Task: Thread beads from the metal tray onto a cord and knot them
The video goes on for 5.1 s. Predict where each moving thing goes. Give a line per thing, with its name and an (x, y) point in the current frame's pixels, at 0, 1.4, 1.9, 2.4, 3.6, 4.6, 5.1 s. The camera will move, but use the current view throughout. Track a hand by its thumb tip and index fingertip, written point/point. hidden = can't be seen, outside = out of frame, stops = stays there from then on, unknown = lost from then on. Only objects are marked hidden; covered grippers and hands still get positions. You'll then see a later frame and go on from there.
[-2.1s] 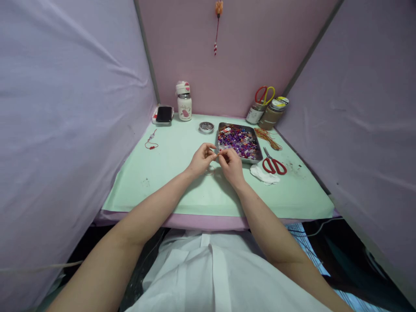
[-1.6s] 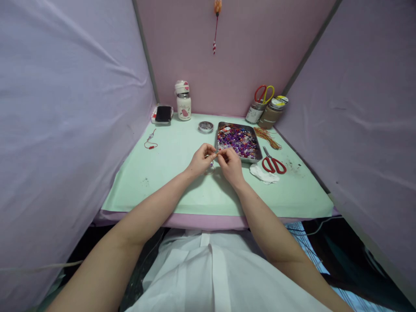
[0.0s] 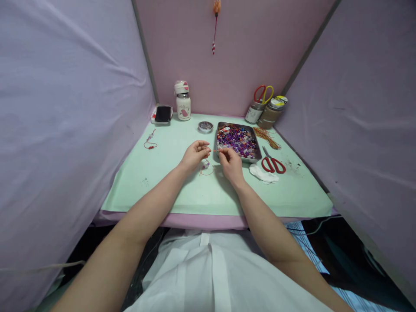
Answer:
left hand: (210, 150)/(208, 145) (212, 157)/(212, 160) (200, 148)/(200, 152) (216, 155)/(217, 150) (213, 155)/(214, 156) stops
right hand: (221, 154)/(219, 153) (217, 157)/(217, 157) (224, 152)/(223, 150) (222, 152)/(221, 150) (231, 146)/(229, 148) (227, 150)/(228, 151) (222, 144)/(219, 144)

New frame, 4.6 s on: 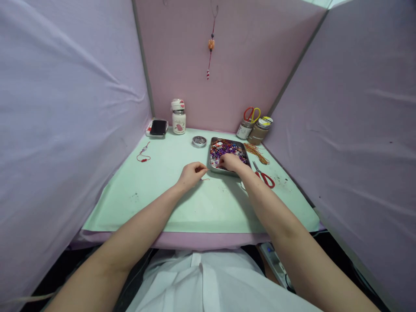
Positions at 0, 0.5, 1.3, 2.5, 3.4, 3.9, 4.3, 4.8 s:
right hand: (221, 165)/(221, 165) (216, 158)/(213, 158) (223, 159)/(220, 159) (222, 160)/(219, 159) (221, 160)/(218, 160) (223, 160)/(220, 160) (220, 159)/(218, 160) (218, 159)/(217, 160)

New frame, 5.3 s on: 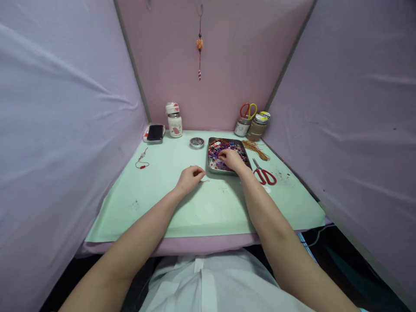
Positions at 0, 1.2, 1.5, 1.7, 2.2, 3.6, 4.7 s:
small bead: hidden hidden hidden (222, 153) (210, 161) (205, 166) (205, 166)
right hand: (220, 157)/(218, 158) (216, 160)/(215, 161) (222, 157)/(219, 156) (224, 155)/(221, 154) (212, 164)/(212, 161) (208, 168)/(208, 165) (207, 168)/(207, 166)

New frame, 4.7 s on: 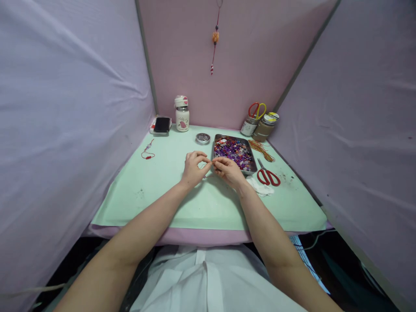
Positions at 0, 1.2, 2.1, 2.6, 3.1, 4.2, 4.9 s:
right hand: (214, 163)/(214, 161) (214, 162)/(212, 163) (213, 162)/(212, 165) (223, 157)/(221, 160) (223, 157)/(220, 159) (217, 160)/(215, 163) (225, 155)/(222, 157)

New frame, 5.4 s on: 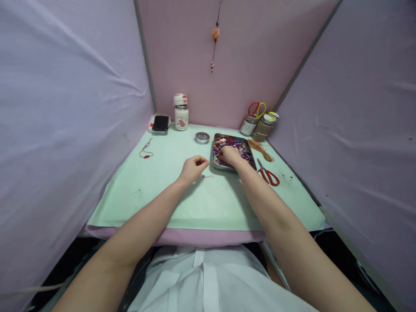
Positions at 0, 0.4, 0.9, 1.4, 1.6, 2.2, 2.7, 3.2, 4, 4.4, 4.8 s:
right hand: (221, 156)/(221, 158) (221, 153)/(221, 156) (216, 157)/(217, 158) (214, 159)/(214, 159) (213, 159)/(214, 160) (212, 160)/(213, 161) stops

